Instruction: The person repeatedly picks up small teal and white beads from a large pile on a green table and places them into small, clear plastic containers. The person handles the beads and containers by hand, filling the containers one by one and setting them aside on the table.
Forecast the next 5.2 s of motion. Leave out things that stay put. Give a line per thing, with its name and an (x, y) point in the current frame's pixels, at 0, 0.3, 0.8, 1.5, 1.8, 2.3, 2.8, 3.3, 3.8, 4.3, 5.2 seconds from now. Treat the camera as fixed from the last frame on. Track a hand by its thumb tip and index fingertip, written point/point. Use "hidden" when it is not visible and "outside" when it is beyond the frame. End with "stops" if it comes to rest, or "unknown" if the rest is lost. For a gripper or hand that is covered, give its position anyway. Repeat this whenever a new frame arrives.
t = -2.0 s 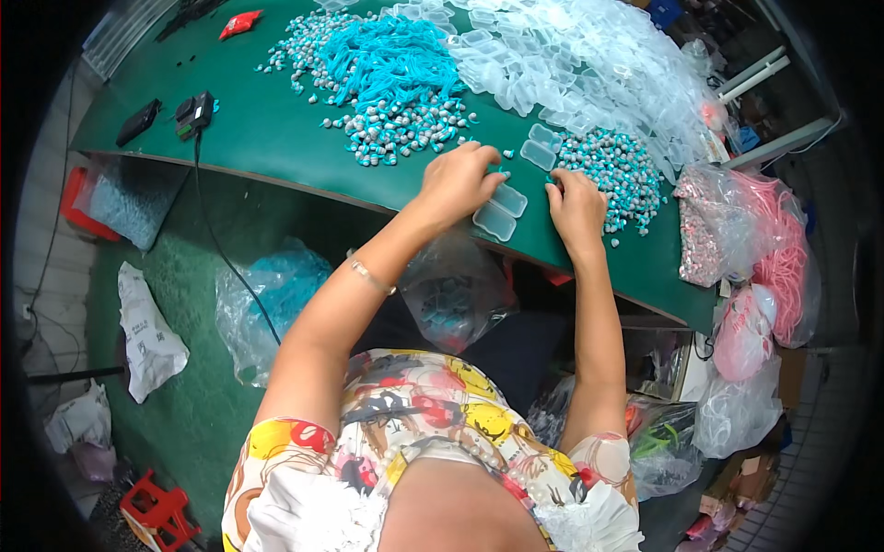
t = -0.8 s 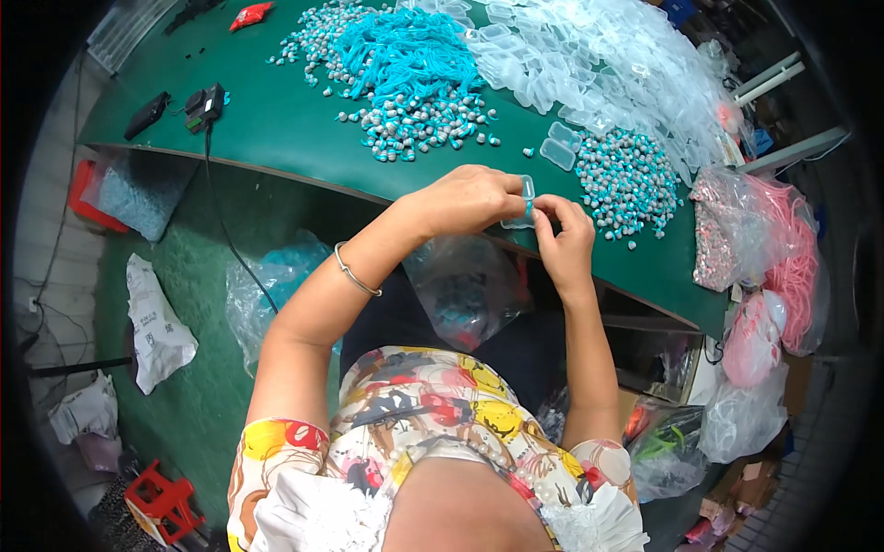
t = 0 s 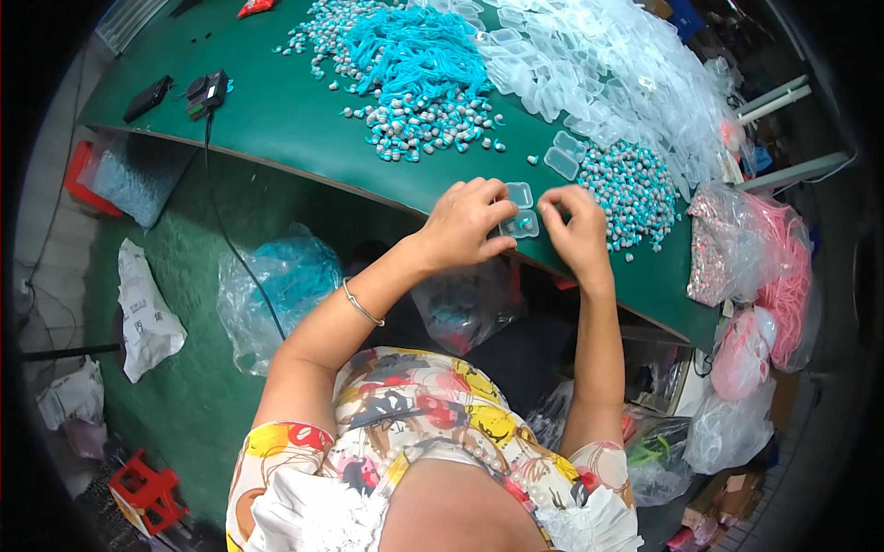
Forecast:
clear plastic hinged box: (565, 155) (565, 155) (565, 155) (565, 155) (565, 155) (565, 155) (565, 155) (565, 155) (570, 156) (533, 212) (539, 208)
teal cord bundle: hidden hidden (519, 118) (510, 217) (515, 218) (515, 219) (511, 223) (515, 230) hidden hidden hidden
left hand: (507, 245)/(510, 217) (506, 242)/(509, 211) (507, 240)/(511, 207) (502, 238)/(505, 198) (501, 237)/(506, 202) (503, 236)/(501, 210) (503, 229)/(509, 199) (504, 225)/(491, 220) (521, 246)/(521, 238) (531, 158)/(535, 153) (522, 221)/(524, 214)
right hand: (542, 205)/(545, 203) (507, 105)/(500, 90) (533, 125)/(537, 117) (527, 216)/(526, 208) (524, 195)/(527, 180) (526, 200)/(535, 192) (519, 232)/(524, 217) (521, 214)/(520, 205) (564, 167)/(579, 131) (529, 230)/(534, 213) (544, 234)/(545, 229)

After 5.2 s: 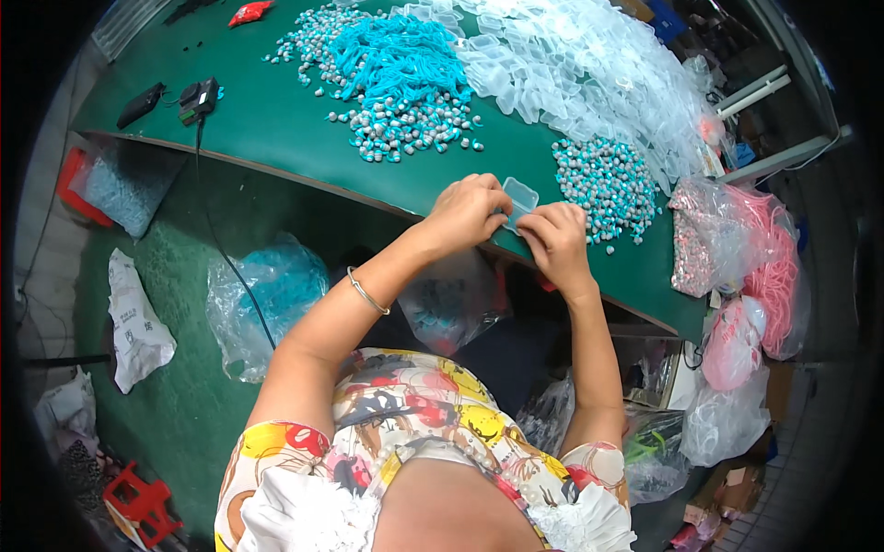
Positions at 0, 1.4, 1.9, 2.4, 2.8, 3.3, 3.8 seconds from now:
clear plastic hinged box: (517, 203) (475, 187) (476, 188) (479, 190) (480, 196) (481, 200) (479, 207)
teal cord bundle: hidden (462, 99) (477, 194) (482, 198) (480, 199) (482, 201) hidden
left hand: (501, 218)/(504, 211) (474, 218)/(474, 185) (470, 218)/(470, 183) (471, 219)/(472, 183) (471, 217)/(475, 175) (472, 216)/(475, 182) (472, 212)/(465, 201)
right hand: (523, 229)/(524, 223) (468, 108)/(466, 96) (500, 203)/(497, 191) (498, 180)/(496, 169) (502, 193)/(502, 177) (510, 221)/(505, 201) (484, 220)/(486, 205)

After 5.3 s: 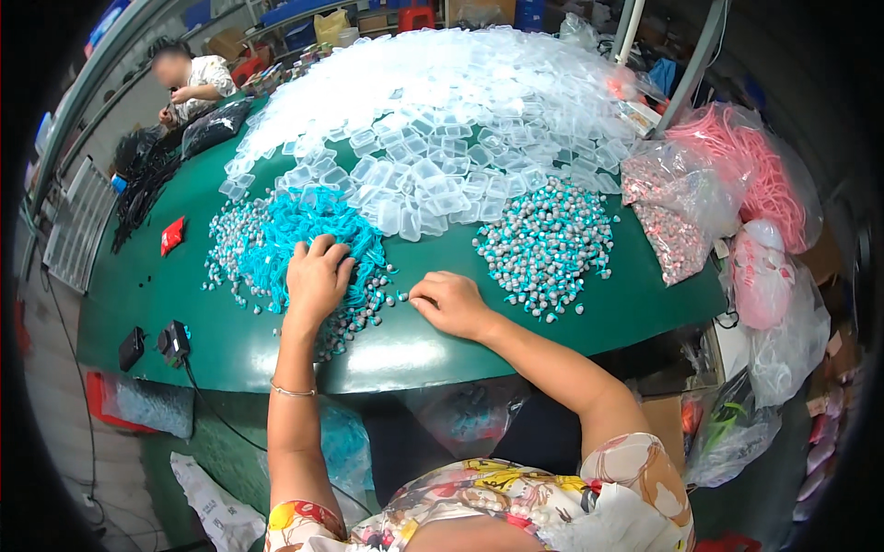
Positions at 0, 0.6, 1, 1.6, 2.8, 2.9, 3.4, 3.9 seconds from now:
left hand: (347, 261)/(343, 249) (381, 238)/(372, 219) (527, 325)/(527, 313) (513, 339)/(516, 329) (519, 342)/(525, 328) (520, 343)/(525, 331) (530, 336)/(525, 329) (527, 343)/(519, 335)
right hand: (414, 302)/(414, 299) (424, 283)/(423, 282) (593, 135)/(610, 120) (561, 139)/(568, 127) (507, 137)/(499, 125) (514, 108)/(514, 106) (454, 133)/(462, 115) (432, 166)/(431, 145)

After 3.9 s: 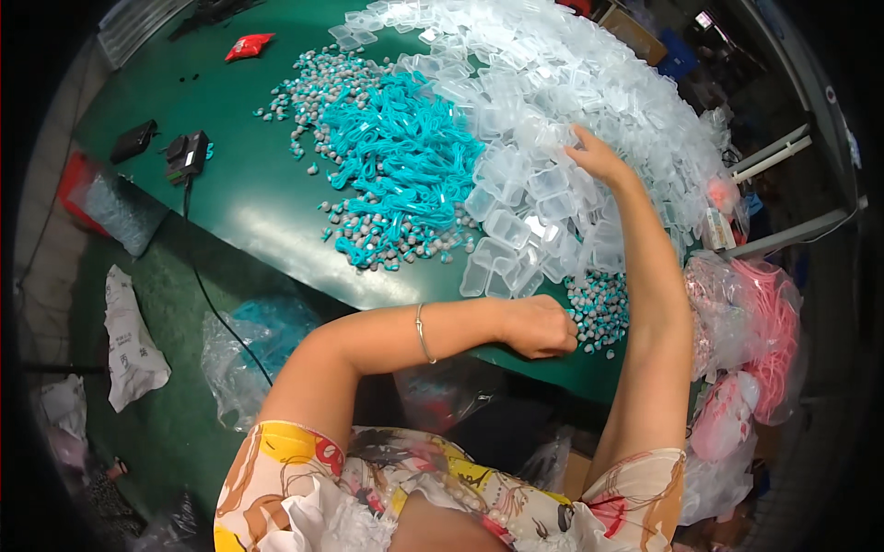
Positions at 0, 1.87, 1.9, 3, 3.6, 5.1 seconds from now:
left hand: (554, 356)/(552, 345) (396, 259)/(399, 257) (395, 259)/(399, 257) (403, 281)/(406, 269) (518, 344)/(518, 336) (516, 348)/(521, 337)
right hand: (557, 147)/(562, 127) (536, 345)/(551, 327) (535, 349)/(550, 330) (559, 316)/(567, 303) (536, 350)/(539, 350) (469, 217)/(469, 206)

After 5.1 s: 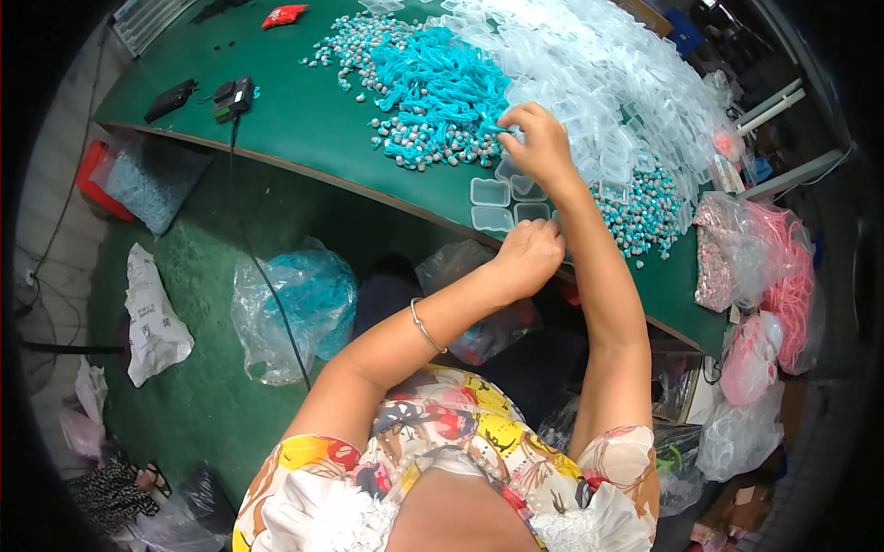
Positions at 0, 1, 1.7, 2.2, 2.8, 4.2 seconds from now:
clear plastic hinged box: (529, 200) (529, 200) (529, 200) (529, 200) (529, 200) (556, 224)
teal cord bundle: (495, 127) (567, 242) (566, 248) (568, 250) (568, 249) hidden
left hand: (552, 257)/(557, 245) (547, 260)/(560, 231) (547, 262)/(559, 237) (551, 260)/(563, 229) (551, 260)/(559, 232) (504, 323)/(502, 313)
right hand: (502, 135)/(502, 124) (574, 246)/(579, 233) (579, 248)/(578, 241) (580, 232)/(587, 224) (578, 258)/(583, 244) (551, 249)/(557, 246)

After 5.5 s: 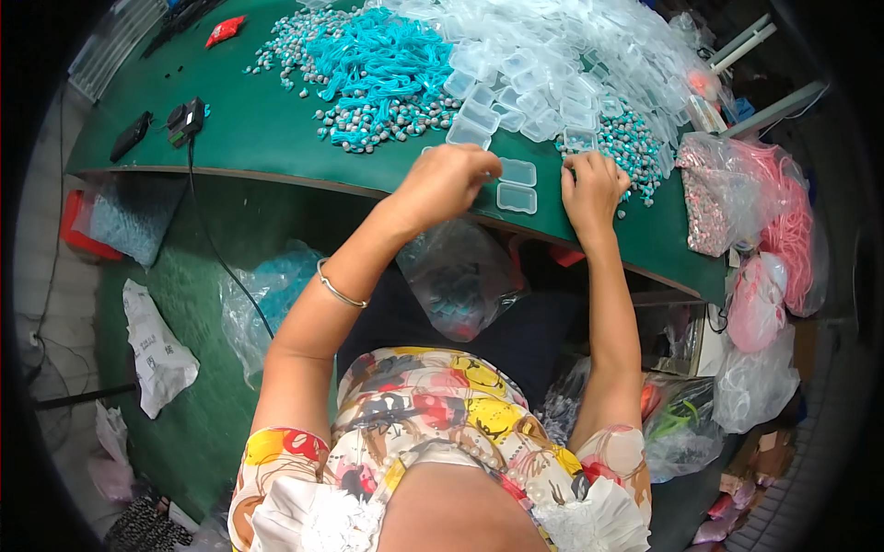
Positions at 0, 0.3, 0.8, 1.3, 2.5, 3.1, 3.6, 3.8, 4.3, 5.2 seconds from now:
clear plastic hinged box: (517, 186) (517, 186) (522, 186) (523, 197) (520, 185) (524, 187) (520, 197) (527, 195) (514, 250) hidden
clear plastic hinged box: (438, 173) (438, 173) (438, 173) (438, 173) (438, 173) (438, 173) (438, 173) (438, 173) (438, 173) (503, 182)
teal cord bundle: hidden hidden hidden hidden (519, 191) (522, 195) (519, 198) (526, 194) (515, 251) hidden
left hand: (478, 176)/(492, 170) (500, 194)/(510, 189) (505, 201)/(509, 182) (509, 216)/(511, 187) (503, 213)/(511, 183) (507, 210)/(511, 177) (509, 204)/(513, 177) (510, 202)/(512, 185) (508, 260)/(488, 251) (431, 118)/(436, 110)
right hand: (566, 170)/(567, 164) (536, 205)/(534, 199) (550, 192)/(541, 184) (445, 108)/(442, 97) (535, 197)/(529, 190) (533, 178)/(537, 163) (526, 214)/(533, 198) (524, 205)/(531, 184) (502, 198)/(501, 179) (515, 208)/(523, 191)

